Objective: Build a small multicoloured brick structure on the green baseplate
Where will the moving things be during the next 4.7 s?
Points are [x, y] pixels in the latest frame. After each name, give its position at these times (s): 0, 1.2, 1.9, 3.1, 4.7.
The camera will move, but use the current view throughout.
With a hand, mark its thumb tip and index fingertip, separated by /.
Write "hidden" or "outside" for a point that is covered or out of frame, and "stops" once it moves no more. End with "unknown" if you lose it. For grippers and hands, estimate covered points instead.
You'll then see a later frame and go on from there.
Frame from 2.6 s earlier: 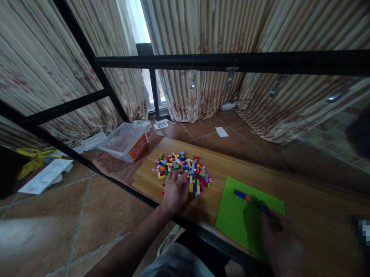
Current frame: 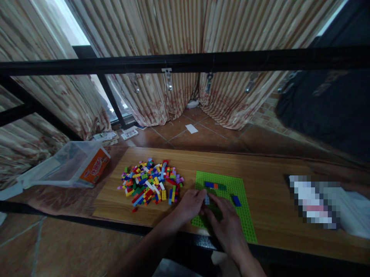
grey brick: [207, 200] [204, 193] hidden [207, 191] hidden
left hand: [206, 190]/[205, 205] [200, 197]/[204, 193] [204, 199]/[209, 189] [202, 195]/[202, 181] [202, 188]/[204, 182]
right hand: [207, 209]/[207, 196] [209, 196]/[208, 193] [212, 193]/[209, 195] [215, 193]/[213, 193] [213, 189]/[209, 193]

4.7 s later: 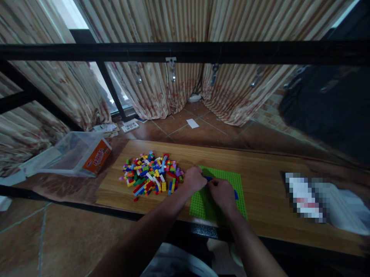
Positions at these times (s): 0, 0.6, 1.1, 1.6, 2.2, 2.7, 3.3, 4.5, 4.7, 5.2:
dark blue brick: [236, 195] [236, 195] [236, 195] [235, 194] [234, 194] [233, 192] [233, 191] [211, 194] [205, 190] [205, 190]
left hand: [201, 181]/[203, 175] [199, 186]/[202, 179] [198, 185]/[202, 183] [199, 182]/[202, 179] [209, 197]/[208, 182] [206, 194]/[207, 181] [207, 195]/[210, 182] [200, 218]/[203, 206] stops
right hand: [211, 182]/[207, 186] [210, 186]/[207, 189] [210, 186]/[207, 190] [213, 185]/[209, 189] [232, 194]/[236, 189] [234, 193]/[231, 188] [233, 191]/[230, 186] [209, 196]/[213, 191] [204, 193]/[208, 190] [204, 194]/[209, 190]

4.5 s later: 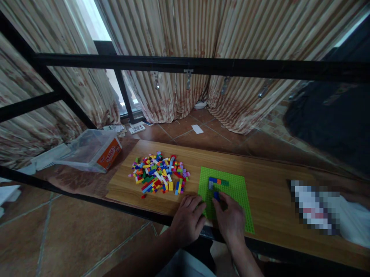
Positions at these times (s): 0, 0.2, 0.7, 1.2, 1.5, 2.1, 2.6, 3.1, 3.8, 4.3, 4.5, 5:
dark blue brick: [217, 196] [211, 192] stops
left hand: [205, 219]/[209, 207] [205, 219]/[209, 207] [205, 218]/[208, 205] [208, 199]/[208, 190] [207, 191]/[207, 193] stops
right hand: [215, 198]/[218, 194] [210, 195]/[214, 192] [210, 195]/[214, 192] [217, 192]/[214, 195] [216, 191]/[213, 194] [217, 191]/[212, 193] [216, 191]/[212, 194] [218, 190]/[214, 193] [216, 195]/[213, 197] [216, 196]/[212, 199] [216, 196]/[211, 198] [215, 189]/[212, 193]

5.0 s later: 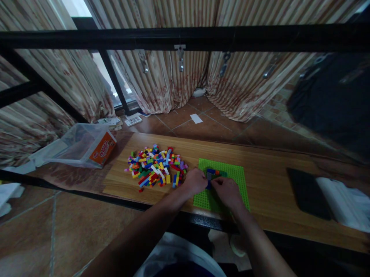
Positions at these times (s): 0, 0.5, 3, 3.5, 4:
left hand: [204, 179]/[205, 184] [204, 181]/[205, 183] [167, 165]/[171, 152] [169, 165]/[171, 157] [166, 163]/[171, 157]

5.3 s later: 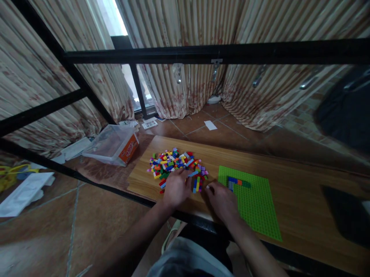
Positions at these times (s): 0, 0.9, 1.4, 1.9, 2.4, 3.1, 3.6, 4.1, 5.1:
long light blue brick: [193, 175] hidden hidden hidden [211, 201] [211, 205] [211, 207] [207, 197] hidden
red brick: hidden hidden hidden [204, 191] [214, 192] [216, 196] [217, 199] hidden hidden
left hand: [189, 178]/[193, 175] [192, 164]/[199, 157] [202, 165]/[200, 159] [209, 184]/[206, 179] [214, 187]/[213, 189] [217, 198]/[216, 209] [213, 192]/[212, 205] [214, 197]/[211, 207] [186, 190]/[184, 190]
right hand: [208, 187]/[207, 190] [209, 186]/[204, 187] [207, 177]/[202, 180] [209, 188]/[206, 196] [219, 189]/[213, 196] [223, 192]/[219, 203] [221, 190]/[217, 201] [217, 193]/[214, 203] [199, 177]/[205, 175]

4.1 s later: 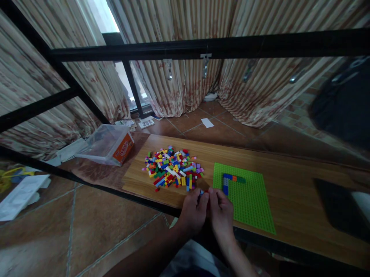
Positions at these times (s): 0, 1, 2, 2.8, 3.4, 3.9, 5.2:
small yellow brick: hidden hidden hidden hidden [191, 163] [195, 169] [214, 174]
left hand: [208, 193]/[206, 204] [181, 188]/[180, 188] [172, 162]/[177, 153] [179, 168]/[184, 157] [189, 172]/[193, 154] [195, 171]/[196, 167] [181, 161]/[185, 158]
right hand: [210, 190]/[208, 200] [194, 175]/[200, 172] [206, 181]/[204, 179] [210, 185]/[208, 184] [204, 176]/[201, 173] [198, 172]/[194, 172] [217, 177]/[214, 178]

